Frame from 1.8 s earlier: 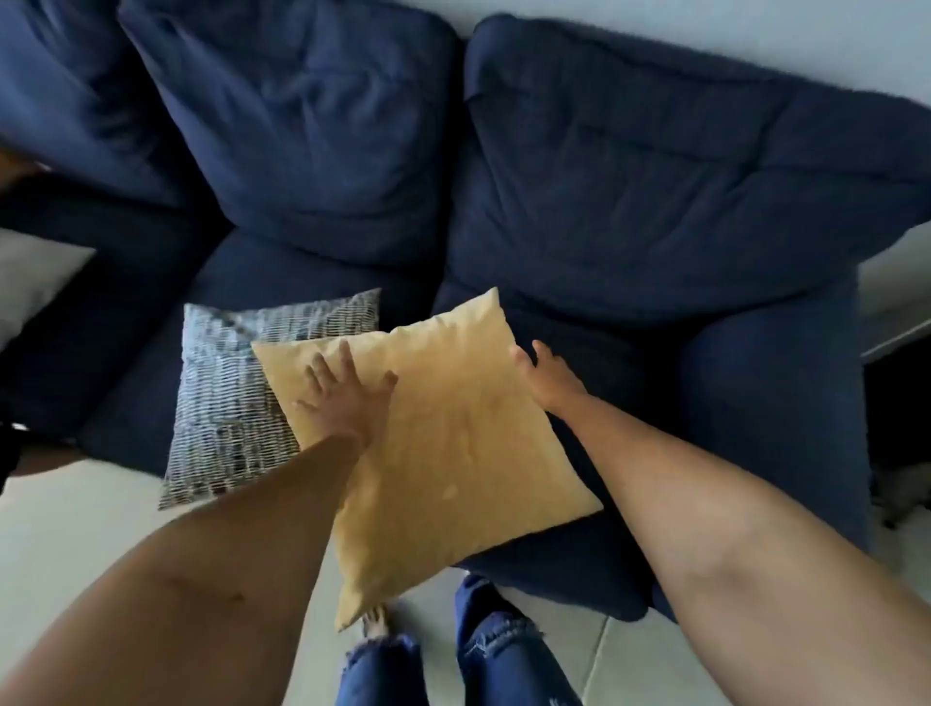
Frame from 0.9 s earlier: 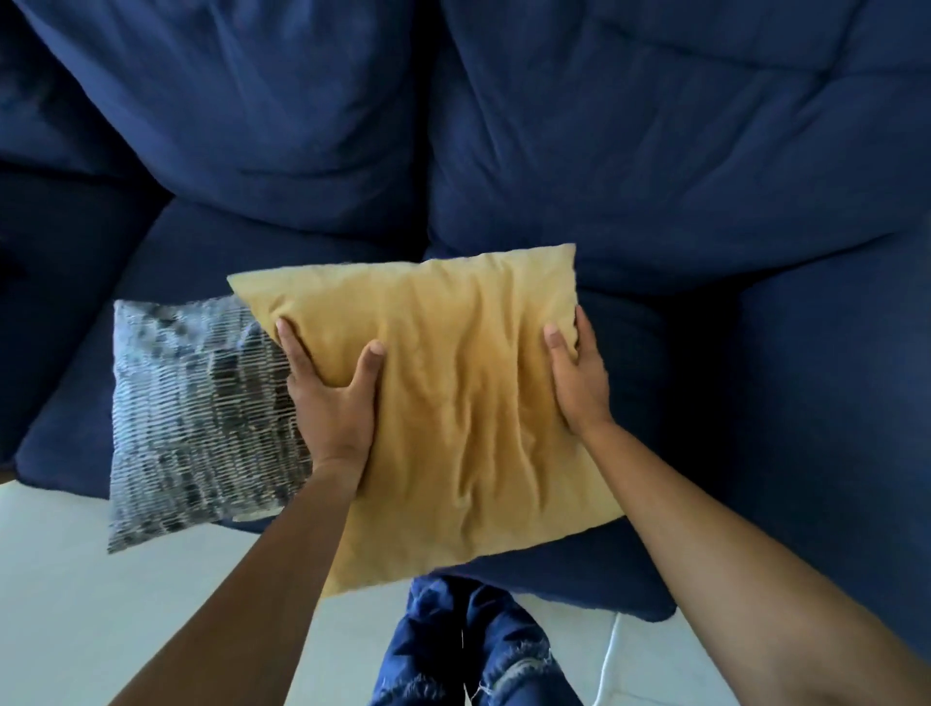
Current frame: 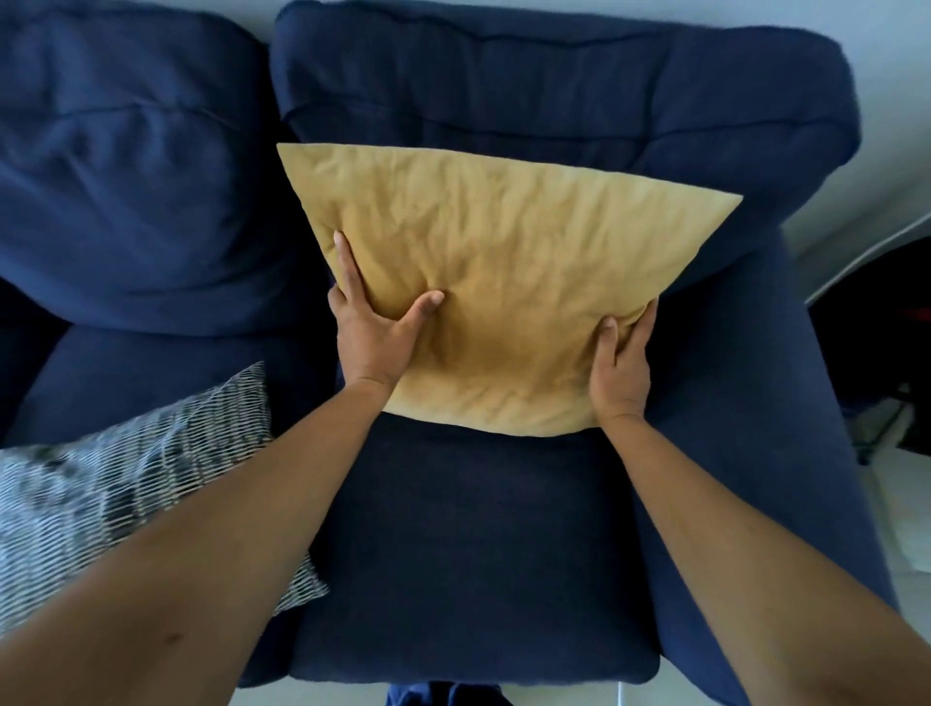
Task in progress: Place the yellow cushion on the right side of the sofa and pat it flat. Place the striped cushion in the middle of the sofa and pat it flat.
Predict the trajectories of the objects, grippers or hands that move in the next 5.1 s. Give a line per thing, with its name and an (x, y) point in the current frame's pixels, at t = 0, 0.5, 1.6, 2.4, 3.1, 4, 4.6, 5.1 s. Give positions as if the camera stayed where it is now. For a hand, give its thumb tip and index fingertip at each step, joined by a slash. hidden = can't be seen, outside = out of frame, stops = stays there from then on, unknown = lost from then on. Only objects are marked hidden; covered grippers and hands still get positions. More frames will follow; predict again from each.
yellow cushion: (509, 288) (502, 307) (428, 336) stops
black and white striped cushion: (124, 495) (124, 495) (120, 546) (23, 302) (42, 266) outside (84, 257) (79, 264)
left hand: (443, 290)/(335, 235) (438, 299)/(337, 252) (20, 488)/outside outside outside outside (40, 237)/(8, 195) (94, 313)/(65, 261)
right hand: (612, 317)/(656, 297) (602, 327)/(647, 304) (201, 442)/(272, 430) (144, 311)/(212, 283) (182, 233)/(215, 230) outside (63, 312)/(49, 263) (171, 275)/(189, 234)

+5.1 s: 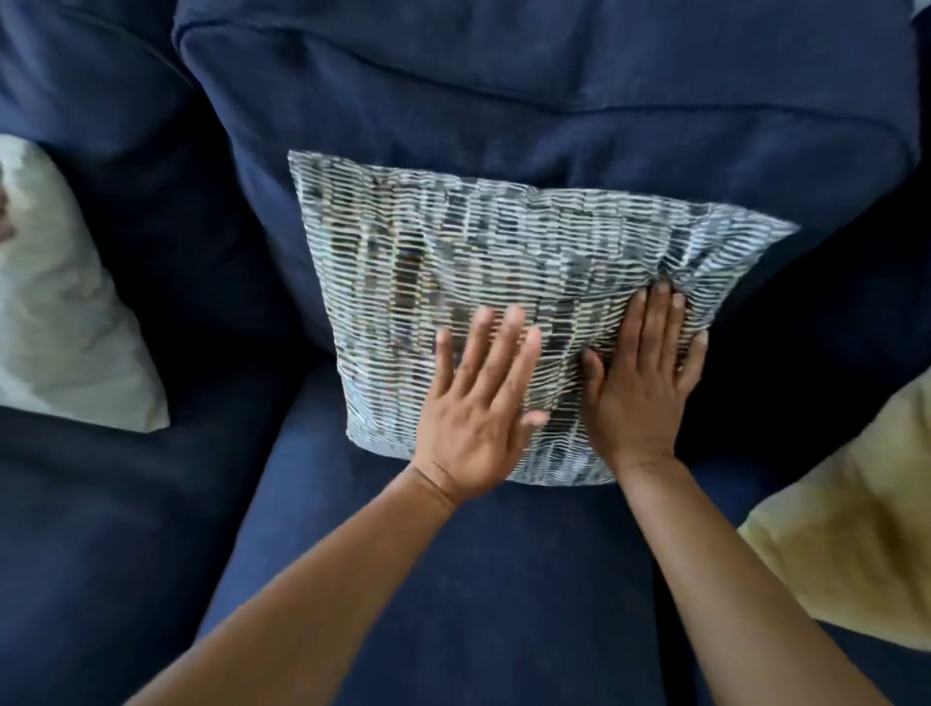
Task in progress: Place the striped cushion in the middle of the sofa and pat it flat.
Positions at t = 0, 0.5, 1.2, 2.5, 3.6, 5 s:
black and white striped cushion: (509, 320) (511, 308) (527, 327) (511, 333) (511, 324) (508, 331)
left hand: (544, 402)/(532, 322) (466, 366)/(443, 311) (522, 284)/(507, 210) (405, 178)/(387, 123) (396, 293)/(362, 225) (465, 428)/(414, 313)
right hand: (594, 343)/(654, 291) (443, 346)/(448, 278) (615, 266)/(681, 198) (666, 199)/(687, 160) (646, 311)/(712, 248) (580, 420)/(667, 331)

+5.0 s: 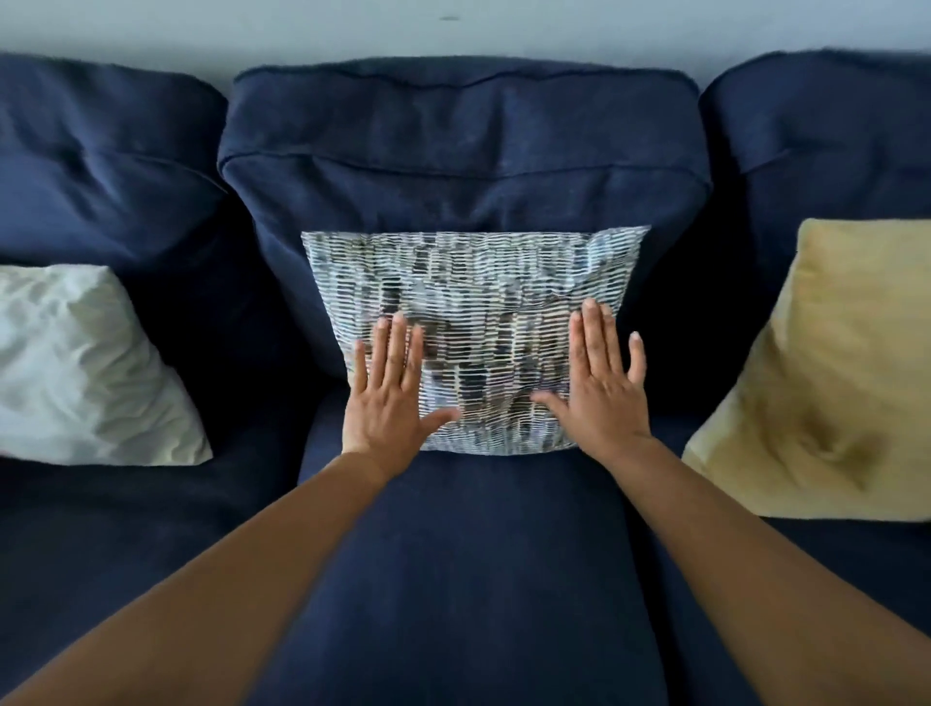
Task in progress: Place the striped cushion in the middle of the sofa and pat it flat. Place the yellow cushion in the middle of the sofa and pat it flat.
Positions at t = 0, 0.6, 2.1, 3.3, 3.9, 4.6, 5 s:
yellow cushion: (836, 386) (836, 386) (835, 344) (803, 321) (835, 308) (871, 319) (882, 326)
black and white striped cushion: (480, 335) (425, 338) stops
left hand: (457, 405)/(409, 328) (747, 385)/(738, 330) outside (867, 267)/(844, 218) outside/(909, 300) (909, 351)/(824, 317) (817, 287)/(763, 251)
right hand: (539, 387)/(585, 314) (864, 370)/(880, 333) outside outside outside outside outside

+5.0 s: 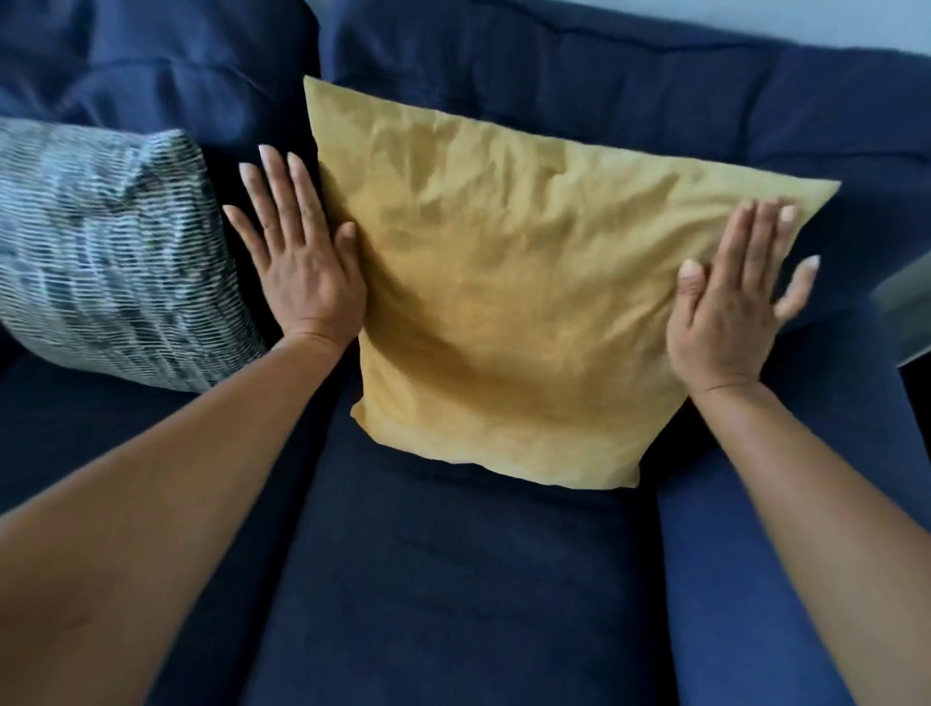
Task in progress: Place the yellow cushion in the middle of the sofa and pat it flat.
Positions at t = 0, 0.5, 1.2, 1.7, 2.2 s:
left hand: (339, 215)/(285, 167) (406, 177)/(380, 123) (373, 117)/(373, 132) (431, 94)/(396, 128) (489, 153)/(491, 74)
right hand: (701, 260)/(759, 208) (666, 246)/(698, 201) (746, 193)/(745, 191) (704, 148)/(725, 201) (654, 150)/(690, 86)

